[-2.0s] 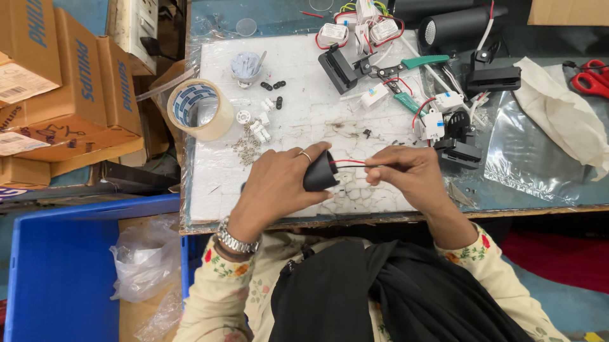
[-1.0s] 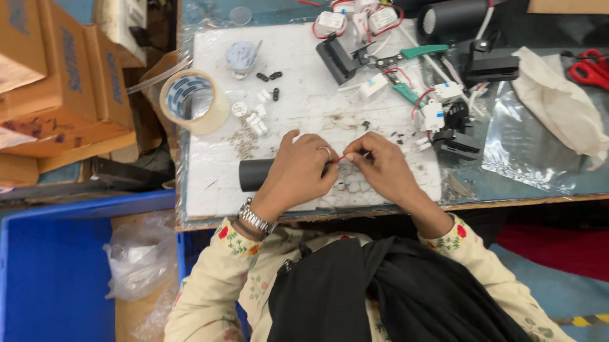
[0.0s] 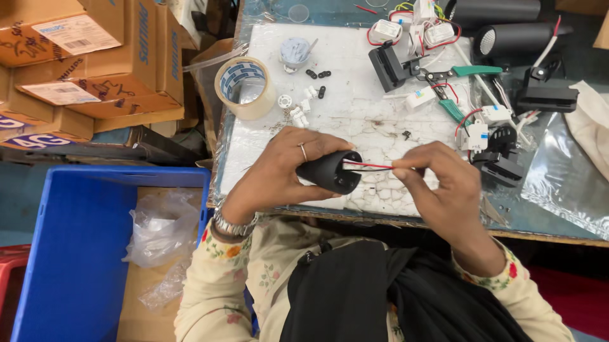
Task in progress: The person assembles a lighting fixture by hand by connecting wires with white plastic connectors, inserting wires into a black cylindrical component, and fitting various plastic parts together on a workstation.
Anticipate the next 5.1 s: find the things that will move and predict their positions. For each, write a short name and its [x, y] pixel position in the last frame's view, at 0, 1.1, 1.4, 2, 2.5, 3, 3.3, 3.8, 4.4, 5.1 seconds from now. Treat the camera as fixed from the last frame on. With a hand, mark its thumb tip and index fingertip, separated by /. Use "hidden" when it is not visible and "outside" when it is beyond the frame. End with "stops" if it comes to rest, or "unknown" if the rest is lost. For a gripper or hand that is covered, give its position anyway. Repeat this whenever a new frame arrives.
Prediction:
black cylindrical lamp housing: [325, 169] [314, 160] [312, 162] [313, 162] [311, 161] [312, 162] [311, 161] [313, 162] stops
small white wire connector: [469, 158] [469, 158] [463, 157] [405, 150] [402, 157] [397, 153] [396, 156] [395, 156] [393, 156] [398, 169]
left hand: [334, 196]/[347, 147] [372, 157]/[373, 154] [371, 161]/[370, 159] [378, 166]/[373, 163] [376, 165]/[372, 161] [378, 161]/[374, 159] [380, 156]/[375, 153] [378, 161]/[374, 159] [381, 163]/[376, 162] [382, 175]/[376, 167]
right hand: [396, 170]/[398, 163] [470, 164]/[462, 147] [467, 175]/[459, 158] [402, 163]/[399, 146] [399, 171]/[397, 151] [394, 162]/[396, 150] [399, 161]/[396, 150] [395, 162]/[393, 152] [390, 162]/[394, 153] [436, 114]/[417, 80]

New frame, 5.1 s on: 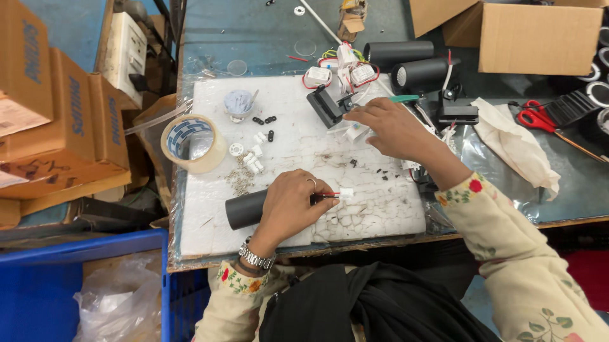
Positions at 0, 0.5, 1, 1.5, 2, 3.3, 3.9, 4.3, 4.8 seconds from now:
small white wire connector: [346, 194] [343, 195] [347, 210] [347, 210] [347, 210] [347, 210] [347, 210] [345, 213] [343, 216]
white LED driver box with wires: [357, 131] [378, 115] [383, 145] [363, 170] [374, 183] [364, 194] [394, 207] [359, 190] hidden
left hand: [334, 202]/[328, 196] [334, 206]/[327, 182] [353, 179]/[338, 156] [336, 162]/[340, 154] [325, 157]/[329, 155] [346, 172]/[351, 172] [359, 185]/[353, 189] [358, 180]/[354, 180] [355, 184]/[344, 187]
right hand: [368, 142]/[347, 117] [381, 123]/[378, 98] [379, 157]/[391, 130] [364, 177]/[368, 155] [368, 195]/[384, 172] [360, 211]/[366, 179] [381, 209]/[396, 191] [357, 193]/[358, 171] [363, 189]/[365, 191]

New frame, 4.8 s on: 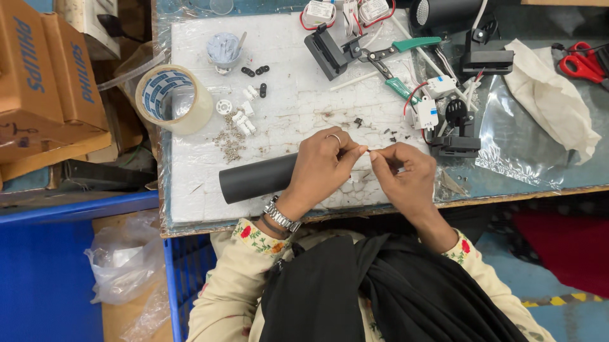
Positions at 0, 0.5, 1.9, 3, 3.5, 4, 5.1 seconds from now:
small white wire connector: [348, 185] [345, 188] [334, 155] [341, 166] [341, 169] [341, 168] [330, 159]
left hand: [364, 148]/[350, 152] [350, 201]/[341, 183] [348, 178]/[344, 143] [348, 176]/[346, 160] [351, 175]/[347, 166] [349, 174]/[348, 167] [335, 177]/[339, 165]
right hand: [373, 153]/[377, 156] [381, 153]/[381, 151] [369, 161]/[371, 157] [363, 163]/[369, 161] [362, 163]/[367, 161] [358, 165]/[366, 163] [358, 166]/[364, 164]

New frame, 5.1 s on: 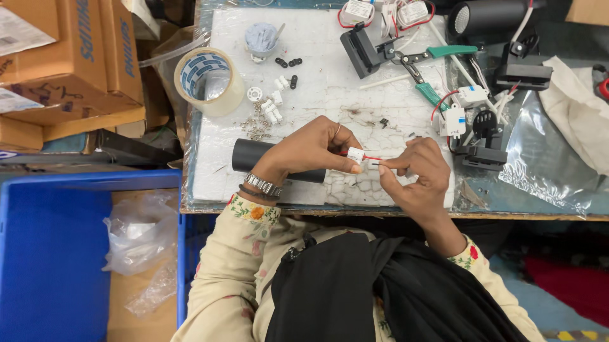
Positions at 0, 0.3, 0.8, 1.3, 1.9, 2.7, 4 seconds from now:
small white wire connector: [355, 155] [361, 152] [370, 150] [374, 148] [369, 137] [369, 143] [366, 146]
white LED driver box with wires: hidden hidden hidden hidden [411, 164] [432, 160] [433, 159]
left hand: [357, 173]/[362, 162] [359, 171]/[362, 159] [367, 166]/[366, 155] [373, 167]/[369, 153] [365, 151]/[366, 143] [364, 149]/[364, 145] [341, 135]/[363, 139]
right hand: [381, 165]/[387, 164] [374, 164]/[383, 163] [376, 163]/[383, 162] [375, 163]/[380, 160] [436, 151]/[440, 131] [426, 171]/[437, 151] [425, 170]/[434, 135]

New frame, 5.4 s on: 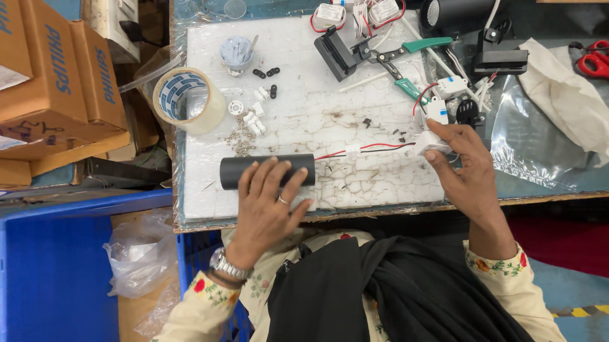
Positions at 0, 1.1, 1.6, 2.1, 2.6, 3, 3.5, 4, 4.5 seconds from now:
black cylindrical lamp housing: [267, 172] [268, 151] [276, 142] [279, 147] [282, 148] [282, 153] [285, 152] [281, 152] [271, 145]
white LED driver box with wires: [431, 144] [432, 155] [442, 148] [451, 144] [458, 139] [456, 145] [463, 161] [450, 161] [439, 161]
left hand: [312, 197]/[304, 168] [307, 176]/[292, 135] [315, 166]/[301, 115] [312, 154]/[305, 131] [325, 173]/[310, 133] [315, 180]/[314, 148] [317, 180]/[315, 145] [313, 187]/[319, 144] [304, 185]/[311, 136]
right hand: [424, 152]/[430, 123] [426, 165]/[432, 143] [435, 159]/[441, 136] [444, 155]/[450, 131] [450, 149]/[459, 125] [449, 157]/[456, 132] [467, 161]/[457, 148] [454, 161]/[443, 147] [442, 164]/[434, 147]

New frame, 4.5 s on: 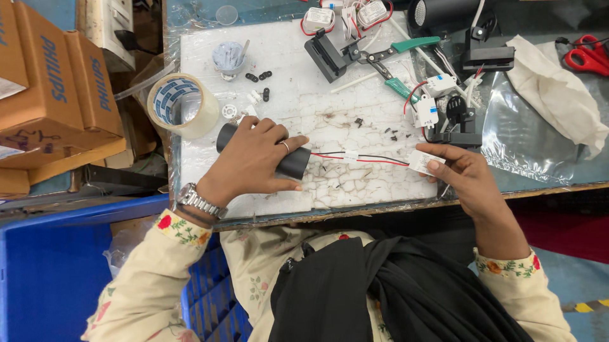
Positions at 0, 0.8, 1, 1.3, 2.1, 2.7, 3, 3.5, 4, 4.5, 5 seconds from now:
black cylindrical lamp housing: [263, 152] [268, 160] [271, 161] [253, 188] stops
white LED driver box with wires: [426, 162] [446, 154] [438, 159] [422, 163] [379, 169] hidden hidden hidden hidden hidden hidden
small white terminal block: hidden hidden hidden hidden hidden hidden hidden [474, 92] [469, 91] [432, 117] [390, 146]
left hand: [296, 190]/[301, 142] [284, 179]/[301, 144] [296, 190]/[302, 143] [376, 189]/[371, 143] [383, 177]/[376, 157] [388, 173]/[393, 165] [384, 188]/[383, 185] [365, 190]/[376, 186] [365, 165]/[373, 159] [362, 147]/[361, 150] [362, 144]/[361, 146]
right hand: [429, 165]/[421, 149] [452, 154]/[443, 138] [441, 164]/[440, 139] [420, 176]/[421, 149] [420, 180]/[411, 168] [402, 176]/[395, 169] [417, 191]/[406, 183] [478, 93]/[487, 84] [473, 93]/[480, 84] [500, 98]/[506, 88] [388, 154]/[389, 133]

